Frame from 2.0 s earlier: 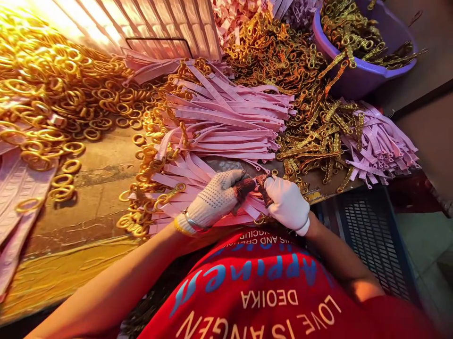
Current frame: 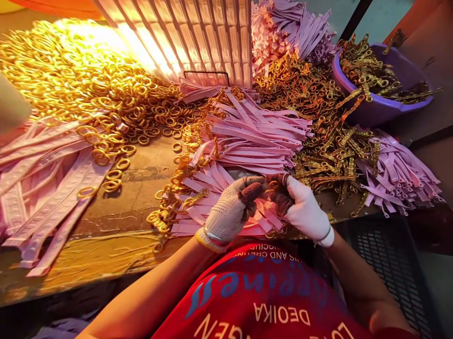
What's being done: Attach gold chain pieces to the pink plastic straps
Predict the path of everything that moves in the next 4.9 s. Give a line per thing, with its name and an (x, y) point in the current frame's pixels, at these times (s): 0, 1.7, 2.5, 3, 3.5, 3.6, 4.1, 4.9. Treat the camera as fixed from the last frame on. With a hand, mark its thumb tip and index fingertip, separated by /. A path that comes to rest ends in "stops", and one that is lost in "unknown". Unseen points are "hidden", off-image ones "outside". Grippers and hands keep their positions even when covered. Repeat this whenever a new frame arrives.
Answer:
gold chain piece: (273, 191) (300, 189) (278, 196) (276, 204) hidden hidden hidden hidden
gold chain piece: hidden hidden hidden hidden (298, 169) (297, 169) (275, 200) (282, 198)
pink plastic strap: hidden (236, 180) (228, 187) (226, 190) hidden hidden hidden hidden
handful of small metal rings: hidden hidden hidden hidden hidden (246, 212) (251, 224) hidden
left hand: (263, 189)/(266, 187) (288, 181)/(290, 180) (273, 205)/(268, 210) (272, 209)/(266, 217) unknown
right hand: (269, 201)/(262, 184) (302, 198)/(295, 189) (280, 210)/(277, 201) (276, 214)/(273, 209) (302, 182)/(297, 182) (299, 178)/(295, 179) (273, 209)/(263, 196) (286, 220)/(274, 194)

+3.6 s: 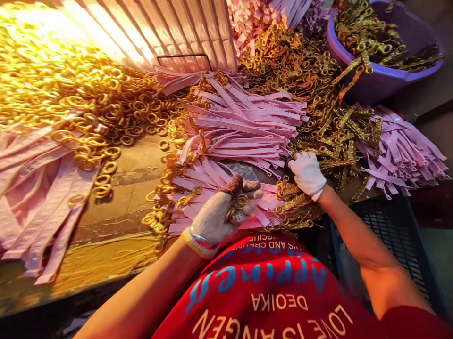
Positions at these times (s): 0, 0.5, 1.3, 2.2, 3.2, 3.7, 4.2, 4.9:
gold chain piece: (293, 157) (269, 193) (277, 190) (278, 186) hidden hidden hidden (262, 180)
handful of small metal rings: (239, 207) (244, 220) hidden hidden hidden hidden hidden hidden
left hand: (243, 177)/(259, 189) (260, 192)/(267, 182) (268, 202)/(259, 212) (275, 190)/(266, 199) unknown
right hand: (296, 166)/(292, 167) (268, 202)/(256, 189) (283, 212)/(268, 187) (280, 207)/(278, 193) (288, 191)/(288, 185) (289, 184)/(294, 190) unknown

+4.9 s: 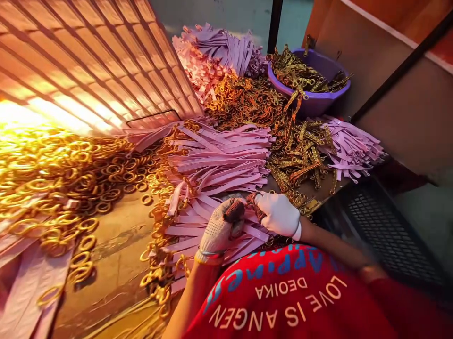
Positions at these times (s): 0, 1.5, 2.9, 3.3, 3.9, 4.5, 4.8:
gold chain piece: (253, 201) (260, 206) (266, 192) (258, 196) (260, 196) stops
pink plastic strap: (203, 204) (211, 207) (213, 196) (212, 198) stops
left hand: (243, 201)/(245, 209) (251, 220)/(258, 216) (251, 192)/(258, 191) (253, 195)/(258, 190) (253, 196)/(256, 200) (255, 200)/(252, 194) (256, 203)/(251, 189)
right hand: (264, 211)/(255, 204) (266, 215)/(262, 210) (266, 190)/(259, 185) unknown

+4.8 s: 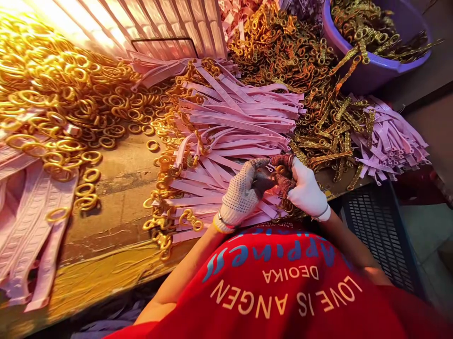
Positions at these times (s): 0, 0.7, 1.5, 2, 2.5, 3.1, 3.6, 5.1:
gold chain piece: hidden hidden hidden hidden hidden (311, 145) (295, 159) (277, 174)
left hand: (272, 181)/(269, 164) (273, 180)/(268, 167) (277, 180)/(273, 182) (275, 177)/(269, 165) (277, 172)/(273, 166) (268, 161)/(272, 157) (278, 171)/(281, 166) (273, 180)/(269, 185)
right hand: (277, 180)/(272, 164) (277, 184)/(269, 167) (272, 185)/(269, 169) (280, 179)/(274, 167) (283, 175)/(277, 170) (309, 151)/(302, 155) (296, 162)/(288, 158) (285, 184)/(277, 178)

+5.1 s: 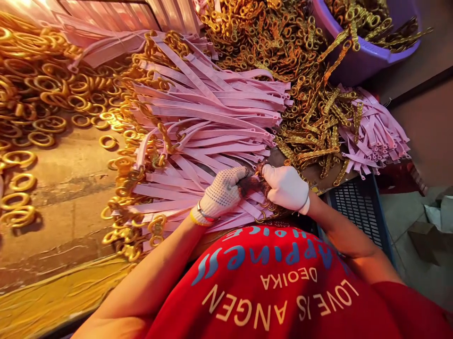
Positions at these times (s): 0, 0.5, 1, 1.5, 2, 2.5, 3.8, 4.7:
gold chain piece: (260, 173) (261, 172) (258, 177) (288, 181) (299, 177) hidden hidden hidden
gold chain piece: hidden hidden hidden hidden hidden (294, 178) (269, 188) (259, 178)
left hand: (256, 180)/(252, 185) (257, 177)/(246, 188) (253, 178)/(249, 184) (258, 184)/(258, 185) (253, 186)/(259, 180) (244, 159)/(265, 167) (271, 194)/(254, 204) (213, 180)/(231, 171)
right hand: (269, 183)/(261, 177) (270, 181)/(263, 172) (261, 182)/(259, 176) (311, 191)/(303, 187) (312, 196)/(310, 188) (304, 186)/(297, 178) (266, 206)/(268, 203) (267, 189)/(259, 184)

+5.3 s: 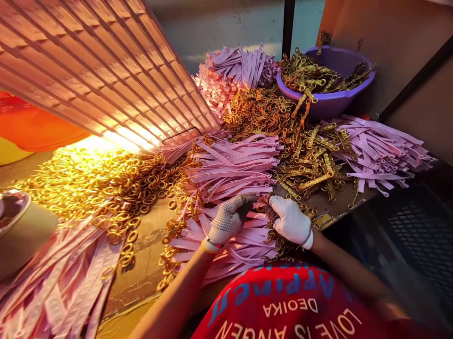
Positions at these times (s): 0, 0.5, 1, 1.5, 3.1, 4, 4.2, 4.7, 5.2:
gold chain piece: (265, 203) (276, 201) (255, 216) (259, 213) (286, 220) hidden hidden hidden hidden
gold chain piece: hidden hidden hidden hidden hidden (256, 219) (255, 220) (262, 220) (274, 206)
pink plastic strap: hidden (220, 210) (205, 221) (212, 220) hidden hidden hidden hidden hidden
left hand: (252, 205)/(258, 197) (262, 203)/(267, 200) (245, 214)/(242, 230) (252, 225)/(255, 228) (239, 214)/(247, 210) (244, 226)/(239, 204) (246, 226)/(242, 203) (255, 218)/(258, 207) unknown
right hand: (273, 214)/(261, 206) (280, 207)/(269, 197) (265, 225)/(260, 219) (269, 223)/(262, 217) (297, 199)/(295, 197) (260, 232)/(259, 224) (261, 231)/(259, 227) (268, 235)/(267, 230) (277, 211)/(269, 204)

